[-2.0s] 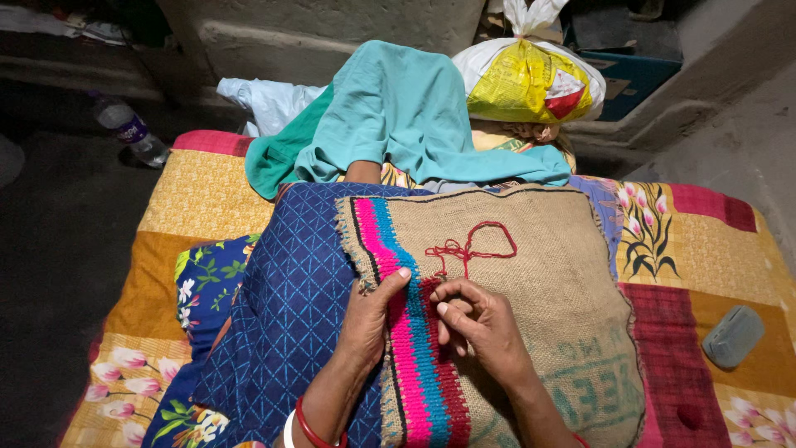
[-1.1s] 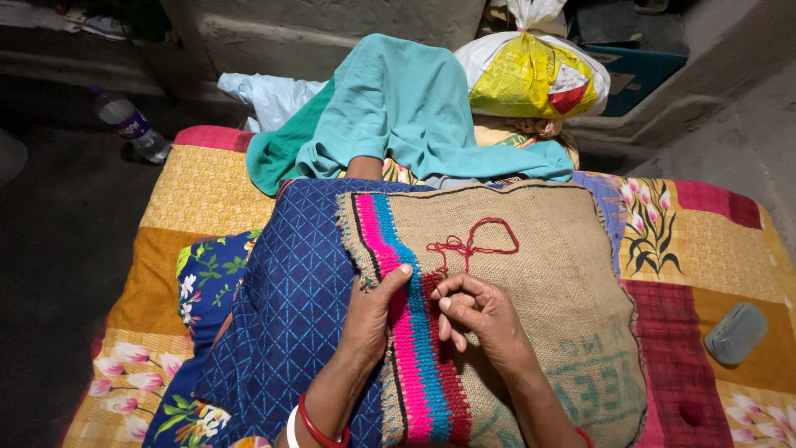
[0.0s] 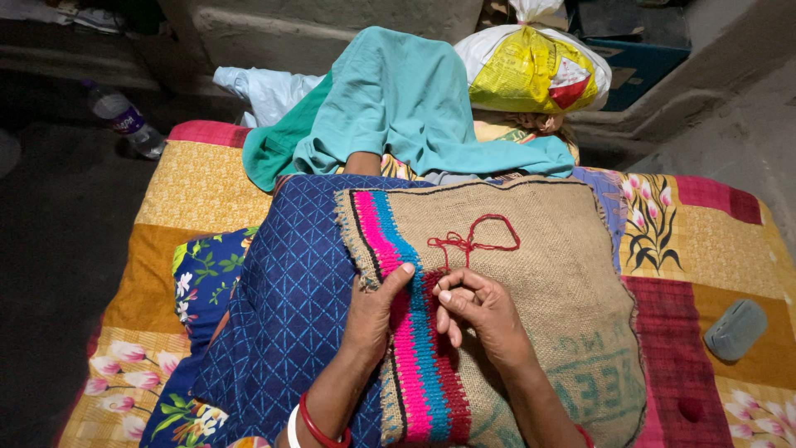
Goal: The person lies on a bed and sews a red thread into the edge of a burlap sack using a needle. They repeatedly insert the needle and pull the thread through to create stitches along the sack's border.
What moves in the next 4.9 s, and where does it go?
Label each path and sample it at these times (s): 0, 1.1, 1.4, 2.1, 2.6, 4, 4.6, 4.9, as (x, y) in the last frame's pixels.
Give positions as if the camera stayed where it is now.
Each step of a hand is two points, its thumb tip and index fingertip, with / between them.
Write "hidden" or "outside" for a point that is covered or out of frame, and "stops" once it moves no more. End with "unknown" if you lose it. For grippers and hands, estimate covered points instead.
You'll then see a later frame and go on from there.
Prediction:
red thread: (474, 241) (475, 236) (491, 225) (447, 255) (452, 245) (471, 247) (474, 237) (472, 239)
sewing needle: (440, 287) hidden hidden (479, 235) (447, 250) hidden hidden hidden
left hand: (408, 268)/(408, 255) (411, 268)/(411, 254) (434, 285)/(424, 265) (430, 286)/(419, 261) (432, 286)/(423, 266) (428, 280)/(415, 270) (428, 281)/(418, 262) (430, 283)/(420, 269)
right hand: (443, 292)/(438, 292) (436, 283)/(442, 253) (437, 263)/(436, 256) (475, 259)/(468, 250) (444, 275)/(444, 263) (545, 228)/(542, 214) (452, 268)/(451, 262) (470, 256)/(467, 255)

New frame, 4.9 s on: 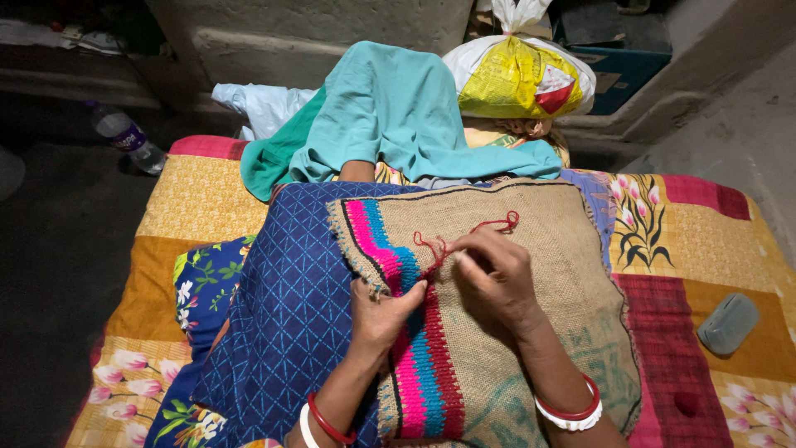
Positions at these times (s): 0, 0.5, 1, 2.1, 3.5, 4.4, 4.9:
red thread: (463, 239) (467, 249) (465, 230) (468, 221) (467, 222) (461, 226) (467, 233)
sewing needle: hidden hidden hidden hidden (441, 260) (483, 233) (431, 291)
left hand: (423, 284)/(413, 271) (423, 282)/(414, 266) (423, 284)/(412, 263) (422, 281)/(411, 262) (411, 275)/(403, 251) (407, 267)/(403, 252) (412, 271)/(406, 262)
right hand: (461, 256)/(458, 255) (507, 234)/(495, 226) (457, 261)/(454, 256) (452, 263)/(449, 256) (445, 268)/(441, 255) (483, 249)/(485, 213) (432, 301)/(424, 296)

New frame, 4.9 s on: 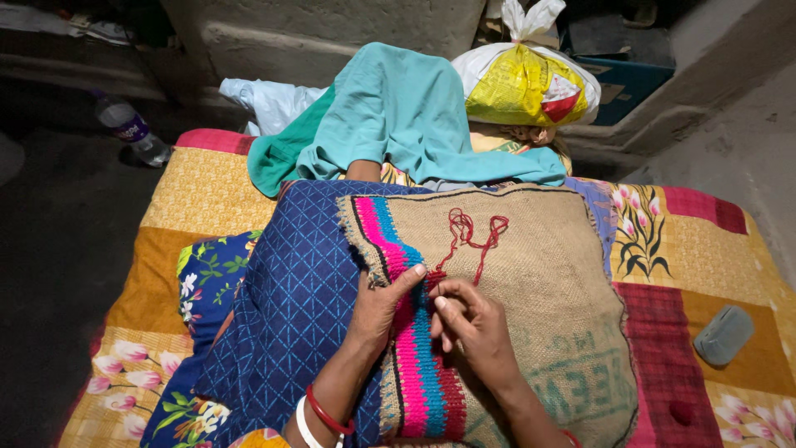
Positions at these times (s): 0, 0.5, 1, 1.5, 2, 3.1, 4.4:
red thread: (475, 235) (472, 235) (475, 235) (473, 236) (470, 238) (480, 258) (468, 244)
left hand: (419, 271)/(414, 261) (418, 270)/(412, 261) (418, 270)/(413, 263) (412, 270)/(408, 257) (416, 272)/(412, 253) (431, 286)/(424, 278) (432, 284)/(420, 274)
right hand: (439, 302)/(431, 296) (441, 300)/(430, 294) (443, 298)/(431, 294) (434, 300)/(426, 292) (431, 312)/(432, 292) (565, 237)/(560, 226) (470, 265)/(469, 248)

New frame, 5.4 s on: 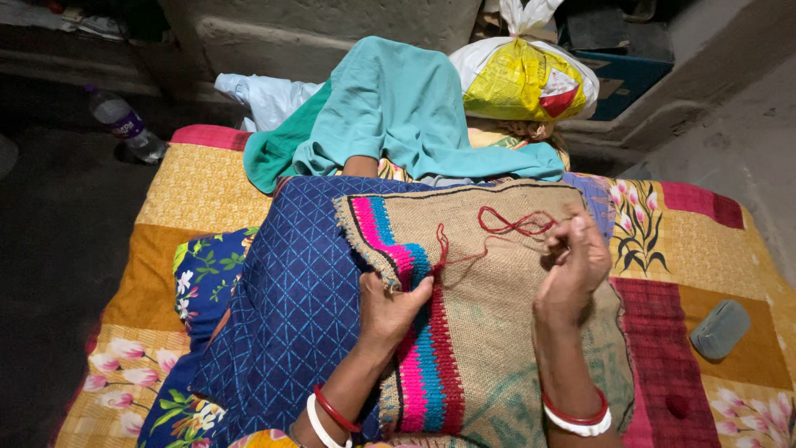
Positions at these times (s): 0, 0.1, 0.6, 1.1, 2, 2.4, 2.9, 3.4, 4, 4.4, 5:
red thread: (495, 233) (489, 233) (485, 230) (493, 231) (497, 224) (454, 236) (500, 223) (498, 224) (485, 235) stops
sewing needle: hidden hidden hidden hidden (454, 222) (451, 236) (447, 252) (443, 254) (441, 286) (434, 283) (432, 278)
left hand: (431, 277)/(419, 270) (430, 277)/(420, 270) (430, 276)/(419, 268) (430, 277)/(422, 263) (432, 282)/(426, 266) (434, 283)/(422, 250) (427, 270)/(416, 248) (419, 264)/(418, 256) (410, 258)/(407, 261) stops
right hand: (576, 223)/(568, 218) (532, 224)/(523, 239) (462, 266)/(460, 265) (463, 262)/(459, 248) (441, 248)/(445, 244) (460, 219)/(451, 223) (451, 249)/(444, 238) (452, 251)/(441, 241) (443, 294)/(437, 290) (435, 292)/(429, 287) (435, 288)/(427, 284)

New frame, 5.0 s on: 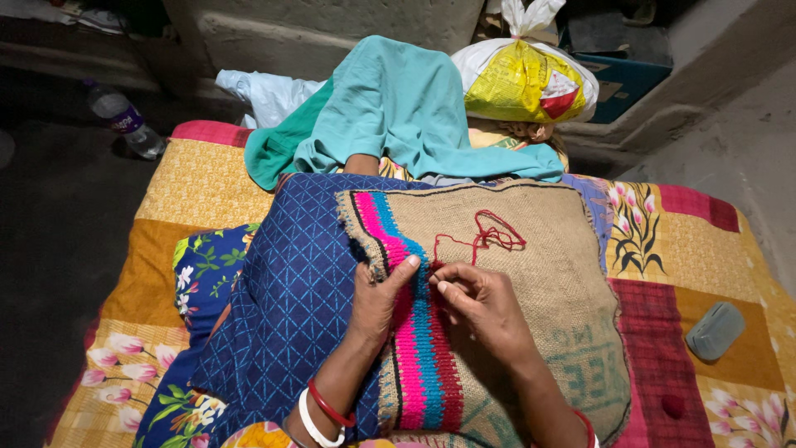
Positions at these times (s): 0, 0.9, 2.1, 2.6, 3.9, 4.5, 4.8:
red thread: (489, 235) (489, 236) (496, 227) (498, 227) (482, 243) (473, 238) (471, 239)
sewing needle: (435, 277) (434, 273) (435, 261) (436, 261) hidden hidden hidden
left hand: (414, 260)/(413, 261) (417, 261)/(415, 264) (435, 281)/(428, 264) stops
right hand: (438, 288)/(431, 284) (437, 282)/(435, 282) (439, 268)/(438, 257) (443, 271)/(441, 262) (629, 192)/(616, 196) (445, 273)/(445, 251) (439, 270)/(443, 261)

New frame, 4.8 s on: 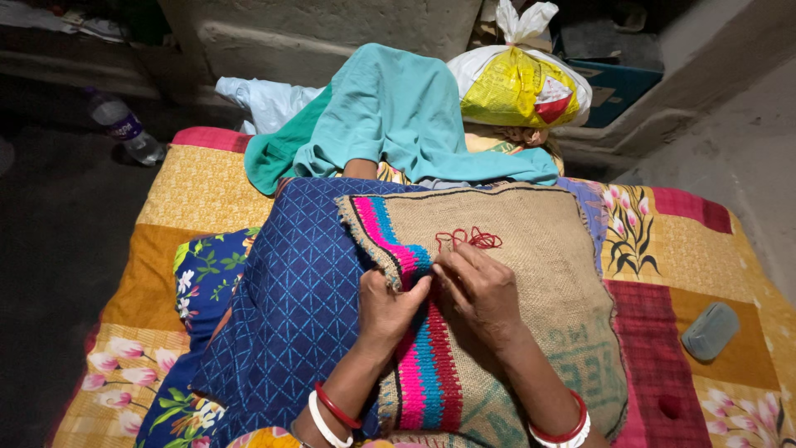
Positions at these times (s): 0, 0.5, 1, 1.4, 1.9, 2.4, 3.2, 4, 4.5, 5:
red thread: (468, 240) (496, 250) (471, 236) (470, 240) (490, 238) (490, 235) (497, 257) (494, 266) stops
sewing needle: hidden hidden hidden hidden hidden hidden (496, 279) (455, 283) (436, 286) (432, 281)
left hand: (428, 277)/(421, 263) (426, 277)/(418, 271) (430, 276)/(423, 264) (431, 276)/(420, 266) (431, 276)/(419, 269) (431, 275)/(421, 265) (431, 275)/(422, 265) (403, 258)/(407, 251) (407, 257)/(409, 258) (408, 259)/(409, 259)
right hand: (437, 271)/(441, 262) (645, 230)/(638, 236) (438, 276)/(441, 259) (450, 276)/(448, 271) (468, 256)/(463, 245) (450, 268)/(450, 261) (505, 286)/(513, 279) (477, 308)/(459, 279) (440, 291)/(435, 290) (433, 288)/(427, 284)

